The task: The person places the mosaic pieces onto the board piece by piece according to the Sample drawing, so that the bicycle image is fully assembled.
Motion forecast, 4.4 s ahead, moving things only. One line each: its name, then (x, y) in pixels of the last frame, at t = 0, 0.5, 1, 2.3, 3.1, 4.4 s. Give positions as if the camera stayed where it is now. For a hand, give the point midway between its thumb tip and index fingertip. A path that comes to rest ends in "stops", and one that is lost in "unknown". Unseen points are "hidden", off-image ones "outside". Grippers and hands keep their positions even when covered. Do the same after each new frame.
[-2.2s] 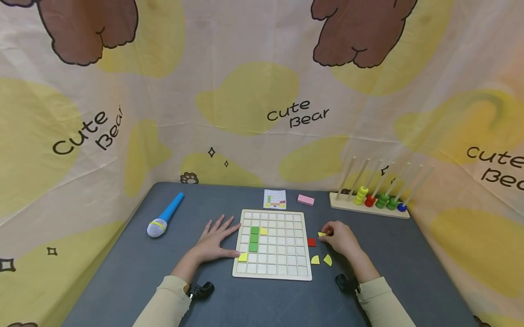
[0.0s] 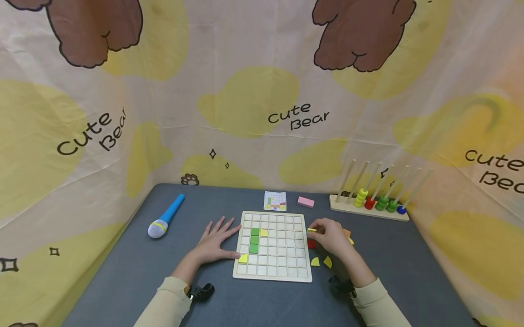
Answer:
yellow quarter-circle mosaic piece: (312, 230) (296, 235) (277, 235) (252, 258) stops
right hand: (306, 234) (290, 238) (272, 238) (250, 260) (261, 251) (307, 258)

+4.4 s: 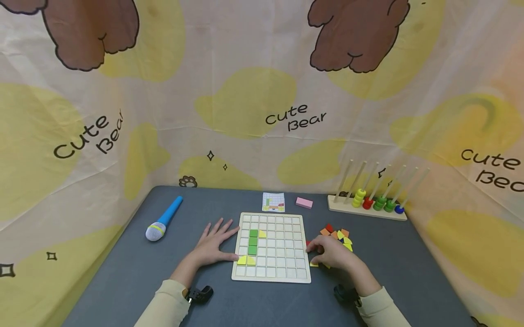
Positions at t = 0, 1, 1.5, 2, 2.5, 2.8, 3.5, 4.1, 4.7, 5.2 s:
yellow quarter-circle mosaic piece: (314, 264) (314, 264) (315, 261) (301, 246) (273, 250) (259, 253) (240, 267) stops
right hand: (306, 259) (309, 250) (312, 263) (297, 250) (270, 252) (256, 255) (237, 267) (238, 268) (243, 263) (264, 248)

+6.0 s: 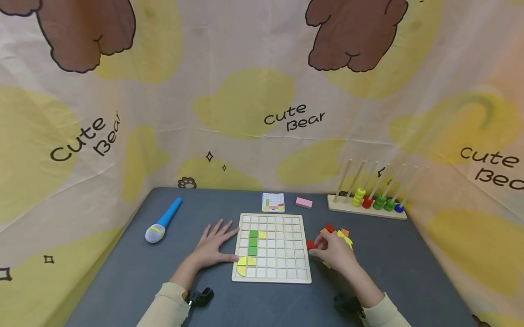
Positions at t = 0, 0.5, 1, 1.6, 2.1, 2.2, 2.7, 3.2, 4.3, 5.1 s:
yellow quarter-circle mosaic piece: (326, 264) (326, 261) (326, 259) (323, 254) (311, 247) (307, 248) (291, 249) (281, 251) (253, 269) (250, 271)
right hand: (310, 250) (324, 262) (323, 262) (319, 258) (306, 249) (303, 248) (289, 249) (278, 254) (252, 267) (247, 270)

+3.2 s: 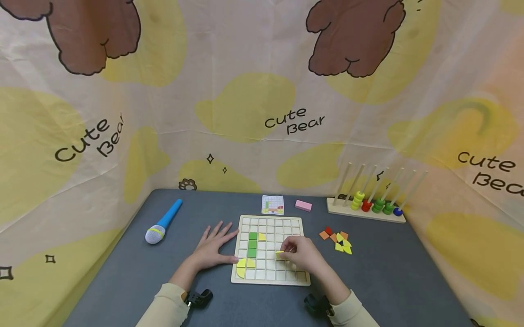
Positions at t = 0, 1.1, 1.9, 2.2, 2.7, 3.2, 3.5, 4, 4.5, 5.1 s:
yellow quarter-circle mosaic piece: (280, 253) (252, 270) stops
right hand: (278, 256) (251, 269) (247, 272) (247, 271) (254, 261) (278, 244) (294, 237) (317, 235) (325, 238) (322, 240)

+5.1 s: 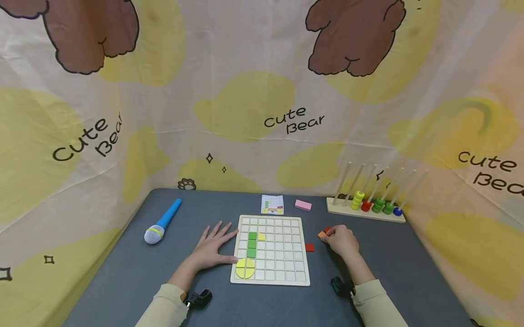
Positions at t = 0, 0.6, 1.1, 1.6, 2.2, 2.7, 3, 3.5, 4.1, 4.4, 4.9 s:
orange square mosaic piece: (322, 235) (318, 231) (308, 232) (295, 241) (280, 249) (264, 262) (260, 264) stops
right hand: (322, 240) (317, 235) (306, 233) (292, 241) (277, 250) (261, 261) (257, 264) (256, 264) (260, 259) (271, 247) (297, 239)

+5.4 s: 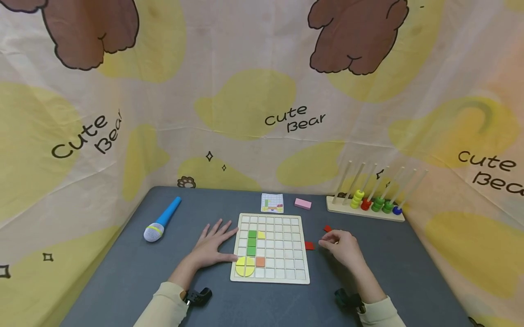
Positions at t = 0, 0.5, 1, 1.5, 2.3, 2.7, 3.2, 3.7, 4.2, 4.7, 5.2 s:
orange square mosaic piece: (334, 236) (334, 236) (333, 236) (332, 237) (325, 235) (316, 233) (301, 241) (290, 248) (278, 257) (271, 261) (269, 262)
right hand: (319, 242) (332, 244) (332, 238) (331, 241) (322, 239) (313, 233) (297, 241) (286, 249) (275, 257) (267, 260) (265, 261)

